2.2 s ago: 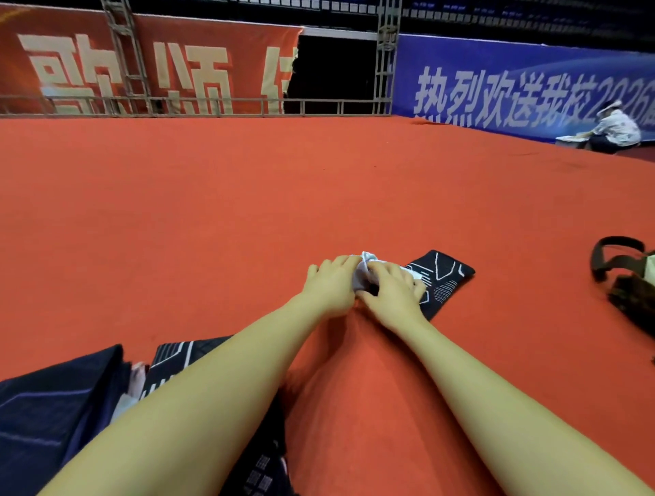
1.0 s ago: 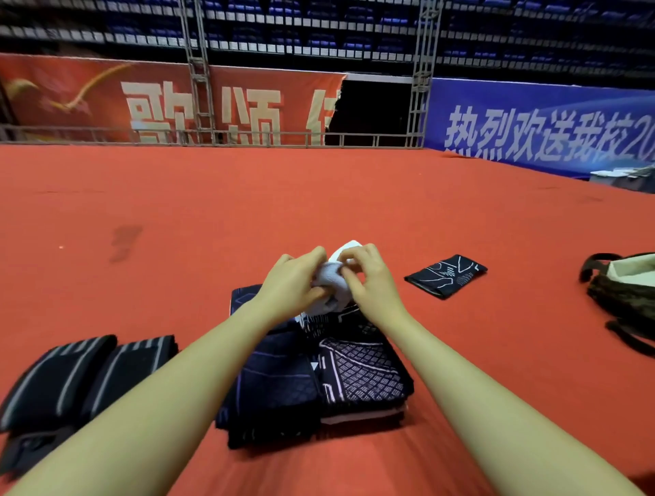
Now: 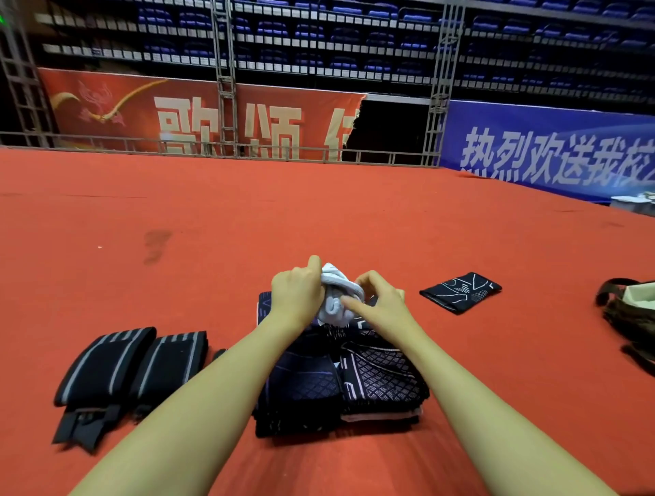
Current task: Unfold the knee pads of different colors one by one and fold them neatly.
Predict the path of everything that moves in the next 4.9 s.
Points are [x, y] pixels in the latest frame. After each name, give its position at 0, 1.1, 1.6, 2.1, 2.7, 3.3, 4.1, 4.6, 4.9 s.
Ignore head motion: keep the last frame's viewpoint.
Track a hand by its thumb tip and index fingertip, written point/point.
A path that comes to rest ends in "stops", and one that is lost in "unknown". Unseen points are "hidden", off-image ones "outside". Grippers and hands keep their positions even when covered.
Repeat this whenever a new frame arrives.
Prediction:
white knee pad: [339, 296] [344, 279] [350, 284] [352, 300] [341, 325] [334, 313] [334, 323] [343, 327] [345, 322]
left hand: [310, 298]/[312, 287] [329, 249]/[331, 235] [340, 263]/[328, 252] [319, 236]/[307, 248] [306, 278]/[291, 281] [303, 291]/[291, 293] [282, 308]/[277, 316] [296, 311]/[294, 313] [312, 301]/[315, 296]
right hand: [341, 301]/[354, 295] [373, 249]/[375, 243] [367, 219]/[371, 219] [359, 252]/[358, 256] [325, 282]/[324, 285] [337, 291]/[343, 275] [357, 325]/[354, 334] [337, 337]/[338, 315] [343, 329]/[340, 321]

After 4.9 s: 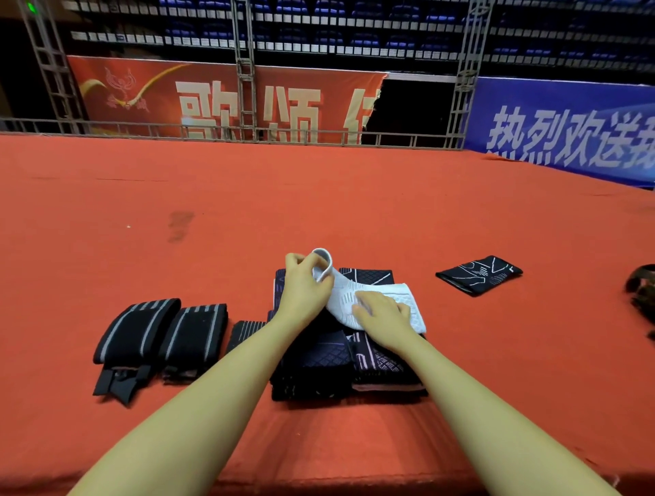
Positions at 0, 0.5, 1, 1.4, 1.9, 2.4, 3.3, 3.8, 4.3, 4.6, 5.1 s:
white knee pad: [358, 300] [387, 299] [388, 306] [389, 298] [368, 271] [371, 278] [381, 289] [366, 280] stops
black knee pad with white lines: [479, 275] [479, 275] [479, 275] [479, 275] [479, 275] [479, 275] [479, 275] [480, 267] [481, 270] [449, 268] [408, 273]
left hand: [326, 276]/[328, 271] [376, 287]/[379, 266] [371, 306]/[375, 289] [375, 286]/[379, 269] [352, 268]/[351, 257] [357, 276]/[356, 266] [381, 267]/[376, 264] [435, 272]/[438, 265] [443, 270]/[445, 266] [433, 249]/[436, 251] [381, 232]/[391, 227]
right hand: [355, 305]/[353, 298] [386, 275]/[393, 293] [414, 300]/[417, 302] [412, 284]/[415, 281] [391, 266]/[387, 249] [397, 269]/[389, 258] [397, 265]/[393, 261] [457, 289]/[460, 274] [465, 269]/[463, 276] [452, 273]/[454, 259] [405, 238]/[403, 237]

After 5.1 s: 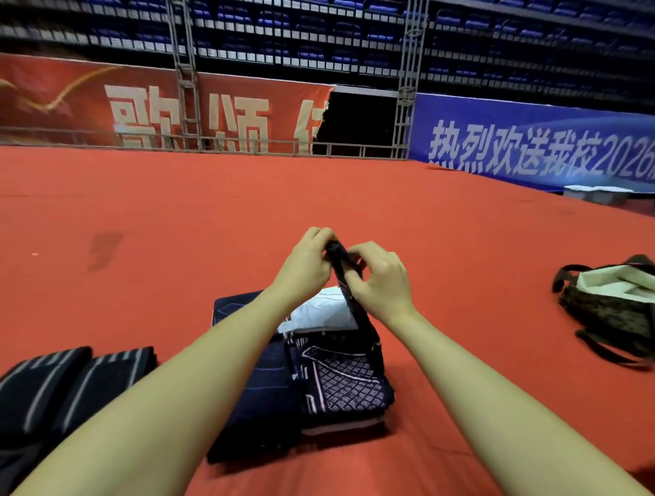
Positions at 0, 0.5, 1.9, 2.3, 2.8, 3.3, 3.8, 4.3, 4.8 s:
black knee pad with white lines: [355, 297] [317, 330] [352, 323] [342, 370] [337, 382] [334, 387] [336, 375] [327, 369] [327, 369]
left hand: [325, 255]/[335, 249] [271, 303]/[287, 294] [336, 310]/[338, 285] [322, 350]/[311, 331] [323, 358]/[316, 328] [328, 347]/[310, 322] [319, 345]/[303, 326] [292, 317]/[291, 310] [302, 267]/[304, 268]
right hand: [349, 262]/[347, 261] [301, 335]/[307, 312] [373, 314]/[374, 296] [367, 345]/[370, 331] [352, 347]/[343, 315] [335, 336]/[333, 310] [338, 334]/[345, 315] [341, 312]/[335, 312] [338, 267]/[327, 267]

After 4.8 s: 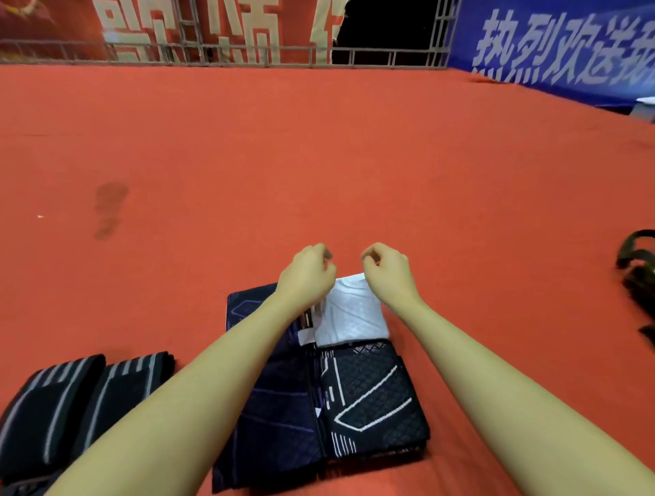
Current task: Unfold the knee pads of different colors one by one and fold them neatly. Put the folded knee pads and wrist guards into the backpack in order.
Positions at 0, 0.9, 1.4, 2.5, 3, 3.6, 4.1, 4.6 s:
leopard-print backpack: [641, 281] [641, 281] [641, 281] [641, 281] [641, 281] [526, 325] [544, 310] [551, 300]
left hand: [328, 260]/[330, 256] [571, 185]/[563, 186] outside/[644, 212] [617, 267]/[604, 251] [496, 260]/[504, 241] [468, 278]/[469, 238] [440, 266]/[425, 236] [334, 308]/[318, 276]
right hand: [370, 259]/[357, 260] [603, 189]/[585, 189] outside [643, 281]/[623, 269] [509, 278]/[494, 268] [519, 255]/[493, 231] [461, 255]/[455, 251] [352, 314]/[367, 297]

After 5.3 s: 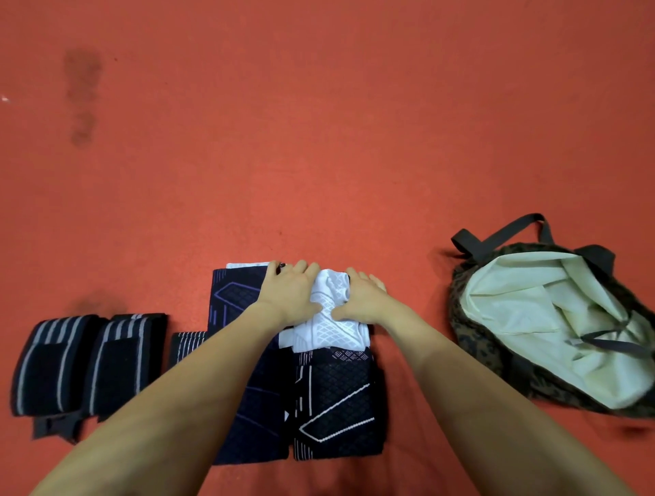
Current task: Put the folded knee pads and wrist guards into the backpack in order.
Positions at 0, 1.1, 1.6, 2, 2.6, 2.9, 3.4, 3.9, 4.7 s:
white knee pad: [327, 311] [372, 264] [380, 264] [374, 265] [377, 265] [459, 258] [574, 298] [527, 319] [502, 319]
leopard-print backpack: [558, 327] [558, 327] [558, 327] [558, 327] [558, 327] [558, 327] [558, 327] [536, 327] [552, 321]
stack of folded black-and-white knee pads: hidden [368, 304] [373, 305] [369, 307] [376, 308] [449, 308] [585, 348] hidden hidden
left hand: [321, 300]/[318, 268] [370, 261]/[349, 232] [380, 260]/[362, 223] [368, 262]/[350, 227] [367, 260]/[351, 223] [452, 256]/[425, 210] [572, 297]/[528, 257] [476, 318]/[459, 298] [479, 313]/[482, 261]
right hand: [333, 313]/[347, 267] [375, 267]/[406, 234] [383, 261]/[412, 237] [377, 261]/[401, 233] [383, 256]/[402, 226] [464, 249]/[489, 215] [573, 288]/[586, 248] [531, 310]/[535, 272] [505, 312]/[514, 269]

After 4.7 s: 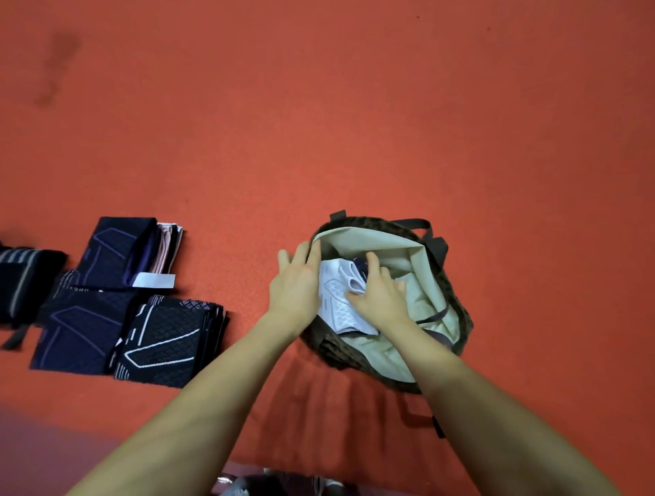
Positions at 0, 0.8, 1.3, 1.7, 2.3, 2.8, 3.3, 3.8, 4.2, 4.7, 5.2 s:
white knee pad: [343, 296] [341, 295] [328, 292] [325, 292] [324, 293] [319, 299] stops
black knee pad with white lines: [167, 341] [167, 341] [167, 341] [167, 341] [167, 341] [167, 341] [167, 341] [179, 351] [180, 354] [170, 345] [175, 251]
leopard-print backpack: [387, 304] [386, 295] [378, 296] [374, 297] [375, 296] [368, 300] stops
stack of folded black-and-pink knee pads: hidden hidden hidden hidden hidden hidden hidden [202, 309] [195, 315] [187, 309] [198, 216]
left hand: [302, 279]/[314, 235] [298, 289]/[307, 240] [290, 284]/[293, 231] [291, 294]/[296, 240] [295, 287]/[295, 237] [283, 273]/[286, 236] [174, 312]/[182, 281] [181, 335]/[190, 297] [181, 344]/[191, 306] [174, 338]/[181, 301] [190, 242]/[181, 200]
right hand: [348, 290]/[366, 254] [324, 316]/[332, 268] [310, 313]/[319, 267] [315, 330]/[324, 286] [309, 310]/[309, 277] [318, 273]/[311, 269] [212, 295]/[211, 282] [181, 339]/[208, 301] [181, 345]/[207, 316] [170, 337]/[188, 307] [186, 246]/[197, 196]

